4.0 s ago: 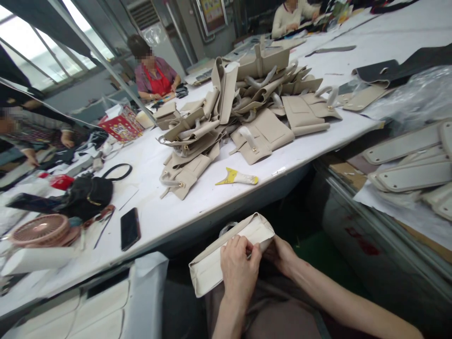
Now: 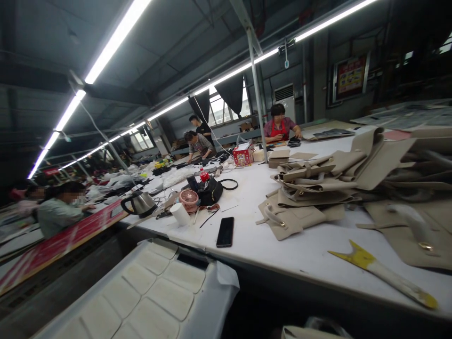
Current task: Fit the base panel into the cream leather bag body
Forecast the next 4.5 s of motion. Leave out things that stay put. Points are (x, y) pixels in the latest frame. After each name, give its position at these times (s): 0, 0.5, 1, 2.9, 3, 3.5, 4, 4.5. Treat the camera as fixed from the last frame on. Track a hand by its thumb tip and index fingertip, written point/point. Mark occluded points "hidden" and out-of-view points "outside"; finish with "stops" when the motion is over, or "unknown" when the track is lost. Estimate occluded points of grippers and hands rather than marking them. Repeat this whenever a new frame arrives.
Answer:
yellow scraper tool: (380, 271) (380, 271) (380, 271) hidden hidden outside outside outside

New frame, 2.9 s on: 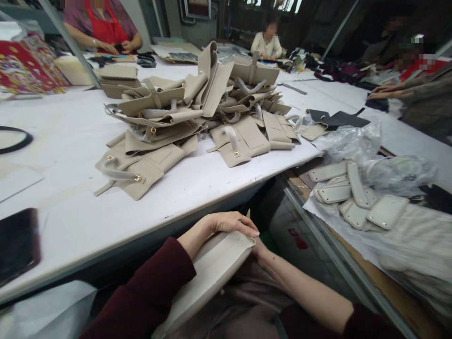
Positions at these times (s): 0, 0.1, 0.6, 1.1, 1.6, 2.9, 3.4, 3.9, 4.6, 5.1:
cream leather bag body: (210, 273) (210, 274) (212, 273) (210, 276) (211, 271) (215, 269) (216, 269) (218, 268) (216, 267) (215, 266)
yellow scraper tool: hidden hidden (274, 254) (269, 252) (266, 258) (242, 216) (234, 216) (246, 217) (249, 214) (249, 215)
left hand: (257, 236)/(259, 236) (253, 243)/(259, 235) (252, 244)/(259, 231) (253, 241)/(258, 228) (252, 241)/(258, 222) (237, 222)/(238, 229) (236, 223)/(235, 237) (238, 225)/(234, 236) (242, 227)/(226, 205) (239, 225)/(237, 220)

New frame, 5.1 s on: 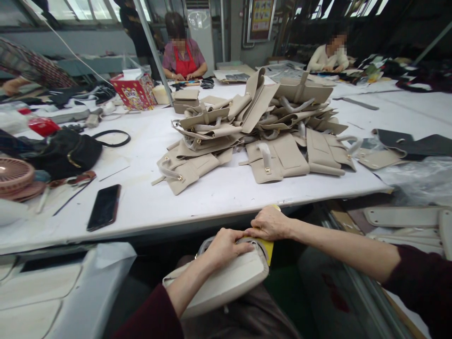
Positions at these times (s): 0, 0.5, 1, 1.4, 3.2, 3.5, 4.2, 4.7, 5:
cream leather bag body: (220, 278) (221, 281) (216, 284) (223, 277) hidden hidden (222, 274) (201, 286) (201, 286)
yellow scraper tool: (266, 239) (266, 246) (268, 265) (271, 258) (164, 263) (167, 267) (166, 264) (168, 263) (172, 265)
left hand: (252, 246)/(253, 240) (253, 244)/(247, 249) (250, 241)/(251, 254) (249, 249)/(252, 249) unknown
right hand: (246, 232)/(259, 230) (248, 230)/(260, 234) (253, 245)/(265, 253) (265, 241)/(271, 250) (136, 293)/(159, 268) (138, 296)/(162, 271) (136, 289)/(161, 267) (136, 285)/(162, 267) (142, 286)/(167, 271)

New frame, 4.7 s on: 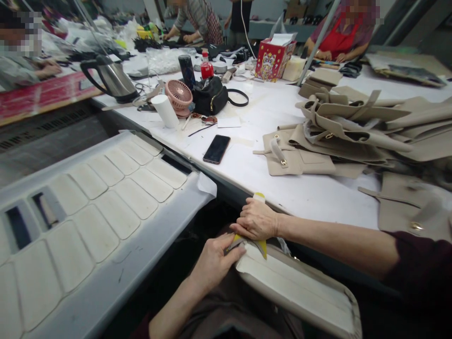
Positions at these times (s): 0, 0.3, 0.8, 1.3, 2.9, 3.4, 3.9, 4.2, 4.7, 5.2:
cream leather bag body: (297, 287) (296, 288) (294, 281) (292, 284) hidden hidden hidden (289, 277) (292, 281) (282, 273)
yellow scraper tool: (256, 232) (259, 236) (286, 254) (275, 250) (240, 313) (244, 300) (247, 305) (257, 308) (277, 330) (372, 294)
left hand: (245, 247)/(244, 249) (244, 249)/(246, 251) (245, 241)/(251, 235) (249, 240)/(255, 242) unknown
right hand: (232, 228)/(246, 229) (235, 232)/(249, 235) (270, 225)/(278, 245) (255, 225)/(264, 239) (232, 273)/(222, 275) (234, 265)/(223, 266) (234, 265)/(223, 270) (237, 266)/(228, 272) (252, 280)/(235, 287) (356, 276)/(331, 274)

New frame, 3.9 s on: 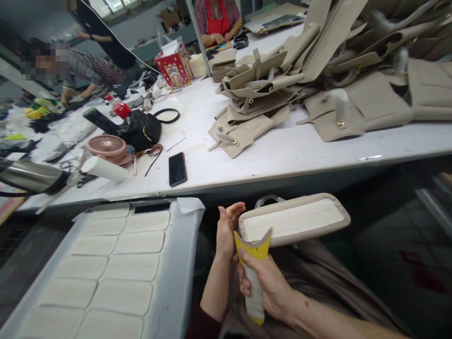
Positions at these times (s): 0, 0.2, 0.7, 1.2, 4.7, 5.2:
cream leather bag body: hidden (295, 223) (297, 224) (287, 223) (283, 214) (283, 214)
yellow scraper tool: (254, 269) (262, 267) (279, 269) (323, 189) (318, 142) (318, 142)
right hand: (241, 249)/(238, 260) (244, 248)/(244, 258) (260, 248)/(255, 265) (317, 186)/(308, 197) unknown

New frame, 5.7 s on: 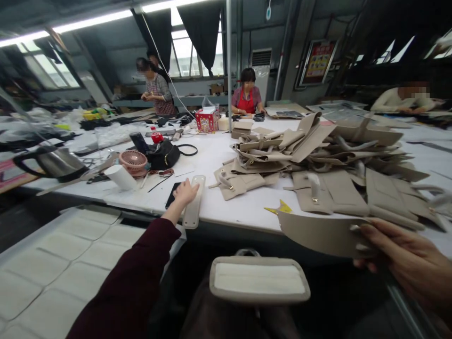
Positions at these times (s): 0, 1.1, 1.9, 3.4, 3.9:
left hand: (201, 185)/(193, 180) (221, 267)/(216, 281) (217, 262)/(210, 277) (222, 263)/(211, 280) (219, 263)/(210, 281)

